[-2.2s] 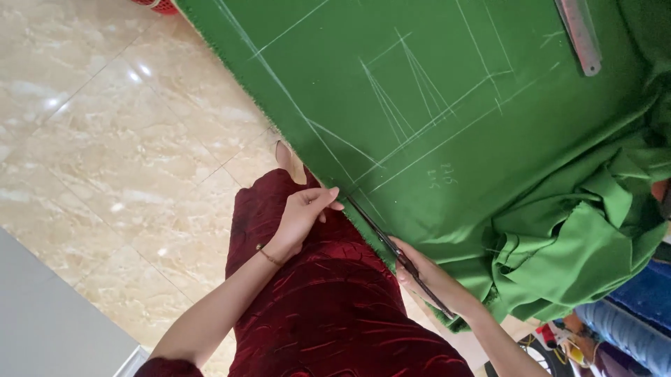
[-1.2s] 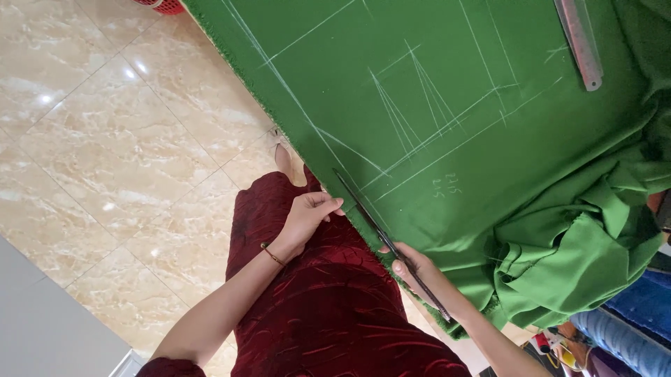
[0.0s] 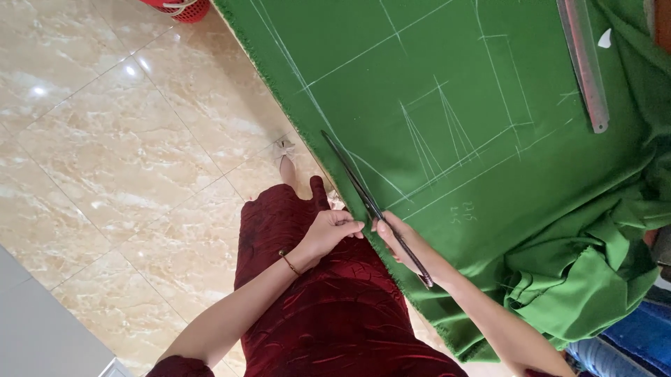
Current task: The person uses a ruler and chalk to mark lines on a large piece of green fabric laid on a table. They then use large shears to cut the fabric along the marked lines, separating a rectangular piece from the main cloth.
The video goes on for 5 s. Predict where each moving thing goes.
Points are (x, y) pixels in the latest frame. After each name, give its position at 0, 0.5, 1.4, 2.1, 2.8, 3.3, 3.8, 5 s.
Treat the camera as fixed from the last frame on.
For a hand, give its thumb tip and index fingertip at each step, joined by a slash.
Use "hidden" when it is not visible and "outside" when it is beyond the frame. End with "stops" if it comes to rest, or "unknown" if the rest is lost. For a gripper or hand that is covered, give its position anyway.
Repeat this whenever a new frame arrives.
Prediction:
large black tailor's shears: (377, 213) (363, 188) (360, 184) (342, 158) (324, 127) (305, 95) (288, 65) outside
narrow green fabric strip: (362, 220) (352, 209) (322, 164) (318, 156) (310, 151) (305, 153) (304, 153) (293, 144)
left hand: (363, 227)/(364, 230) (359, 228)/(358, 232) (314, 143)/(312, 136) (311, 142)/(309, 138) (303, 143)/(302, 143) (300, 146)/(296, 147) (297, 144)/(295, 146) (293, 145)/(290, 146)
right hand: (378, 223)/(371, 228) (362, 200)/(361, 213) (358, 195)/(358, 207) (339, 167)/(336, 180) (320, 132)/(325, 151) (299, 99)/(306, 122) (282, 67)/(290, 97) outside/(244, 25)

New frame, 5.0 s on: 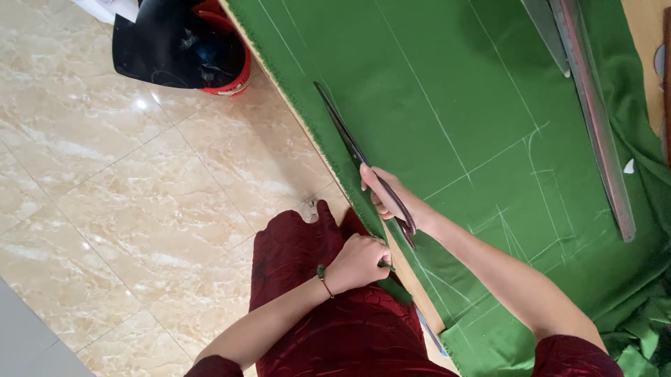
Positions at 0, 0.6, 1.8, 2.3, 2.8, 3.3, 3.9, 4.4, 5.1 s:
large black tailor's shears: (363, 163) (367, 164) (336, 107) (324, 82) (314, 59) (303, 35) (289, 3) outside outside
narrow green fabric strip: (384, 267) (326, 120) (305, 8) outside outside outside outside outside outside
left hand: (384, 269)/(380, 268) (326, 149)/(319, 121) (314, 145)/(314, 126) (315, 145)/(314, 126) (314, 145)/(314, 130) (312, 128)/(314, 123) outside outside outside
right hand: (360, 167)/(361, 188) (365, 169)/(366, 188) (330, 113)/(334, 134) (318, 86)/(324, 110) (310, 62)/(313, 88) (300, 35)/(304, 64) (282, 3)/(288, 35) outside/(273, 2) outside

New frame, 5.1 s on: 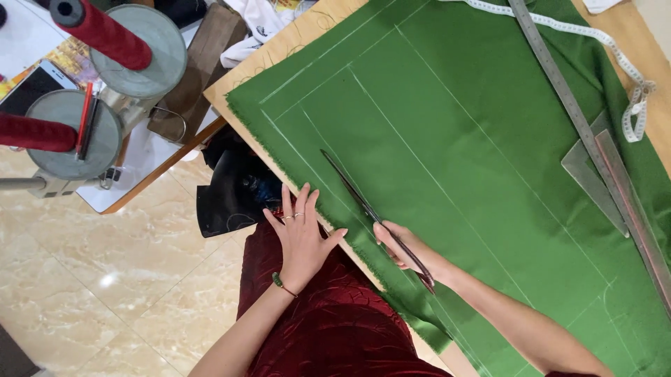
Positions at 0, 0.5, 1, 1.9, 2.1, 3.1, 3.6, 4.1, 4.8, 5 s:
large black tailor's shears: (376, 220) (358, 195) (347, 180) (350, 176) (346, 166) (328, 139) (329, 141) (440, 202) (492, 322) (491, 335)
narrow green fabric strip: (372, 257) (372, 257) (372, 257) (372, 257) (372, 257) (372, 257) (321, 202) (397, 299) (377, 313) (328, 346)
left hand: (345, 235)/(316, 193) (344, 234)/(315, 191) (343, 234)/(315, 193) (334, 204)/(300, 168) (324, 188)/(287, 152) (323, 187)/(287, 154) (318, 183)/(296, 164) (383, 290)/(384, 276) (332, 289)/(342, 278) (272, 268)/(261, 242)
right hand: (375, 226)/(379, 243) (355, 201)/(359, 220) (341, 184)/(347, 205) (345, 180)/(353, 200) (337, 168)/(347, 190) (320, 142)/(333, 166) (326, 144)/(334, 166) (442, 216)/(418, 221) (498, 344)/(464, 329) (493, 358)/(463, 343)

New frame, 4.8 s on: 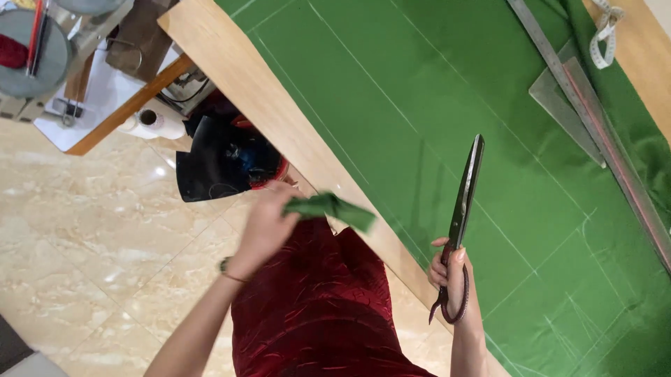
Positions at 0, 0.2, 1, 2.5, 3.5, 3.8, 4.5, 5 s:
large black tailor's shears: (456, 232) (456, 247) (414, 203) (411, 262) outside outside outside outside
large chalk-marked green fabric: (488, 157) (488, 157) (488, 157) (488, 157) (488, 157) (488, 157) (488, 157) (602, 292)
narrow green fabric strip: (328, 209) (248, 190) (45, 11) hidden hidden hidden hidden hidden
left hand: (295, 210)/(305, 199) (219, 164)/(209, 142) (44, 60)/(34, 39) (330, 234)/(309, 232) outside/(541, 375) (559, 368)/(561, 362) (628, 309)/(628, 303) (635, 309)/(633, 308)
right hand: (460, 249)/(431, 247) (457, 266)/(430, 261) (408, 218)/(389, 215) (402, 281)/(385, 264) outside outside outside outside

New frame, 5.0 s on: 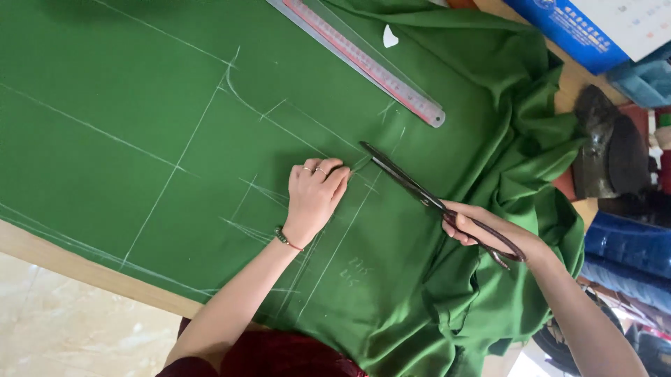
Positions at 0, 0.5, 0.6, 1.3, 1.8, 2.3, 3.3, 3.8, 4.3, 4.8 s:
large black tailor's shears: (438, 205) (431, 192) (431, 191) (406, 177) (383, 162) (373, 156) (362, 85) (364, 92) (386, 124) (379, 135)
large chalk-marked green fabric: (299, 168) (297, 172) (296, 172) (294, 170) (288, 167) (285, 164) (259, 153) (259, 153) (265, 155) (267, 159)
left hand: (346, 174)/(346, 175) (344, 174)/(347, 173) (344, 174)/(346, 173) (343, 174)/(346, 172) (341, 175)/(344, 173) (341, 173)/(344, 173) (311, 158)/(286, 129) (311, 157)/(287, 129) (298, 126)/(274, 105) (291, 128)/(291, 137)
right hand: (451, 216)/(422, 217) (442, 209)/(422, 188) (442, 208)/(425, 188) (411, 185)/(404, 194) (381, 171)/(389, 185) (371, 166)/(384, 179) (373, 107)/(358, 88) (375, 115)/(372, 105) (395, 133)/(377, 142) (391, 147)/(369, 138)

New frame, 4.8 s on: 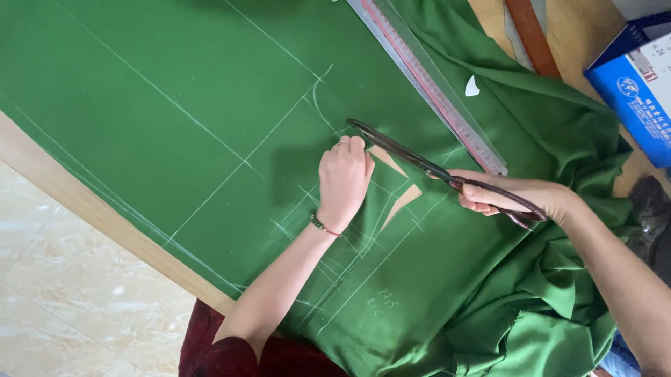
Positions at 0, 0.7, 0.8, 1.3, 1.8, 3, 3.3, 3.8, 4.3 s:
large black tailor's shears: (449, 178) (401, 188) (401, 187) (399, 187) (387, 188) (349, 190) (329, 192) (300, 185) (273, 172)
large chalk-marked green fabric: (330, 173) (327, 176) (328, 175) (331, 175) (327, 180) (273, 151) (261, 138) (264, 118) (257, 114)
left hand: (360, 149)/(358, 158) (333, 174)/(326, 173) (333, 173)/(326, 174) (330, 173)/(324, 175) (323, 177)/(319, 178) (294, 176)/(287, 177) (280, 176)/(272, 176) (269, 174)/(258, 171) (262, 174)/(252, 169)
right hand: (463, 194)/(434, 177) (410, 199)/(388, 198) (410, 199)/(390, 199) (396, 200)/(397, 208) (381, 196)/(386, 214) (343, 195)/(343, 213) (320, 195)/(321, 214) (294, 184)/(286, 206) (271, 165)/(255, 185)

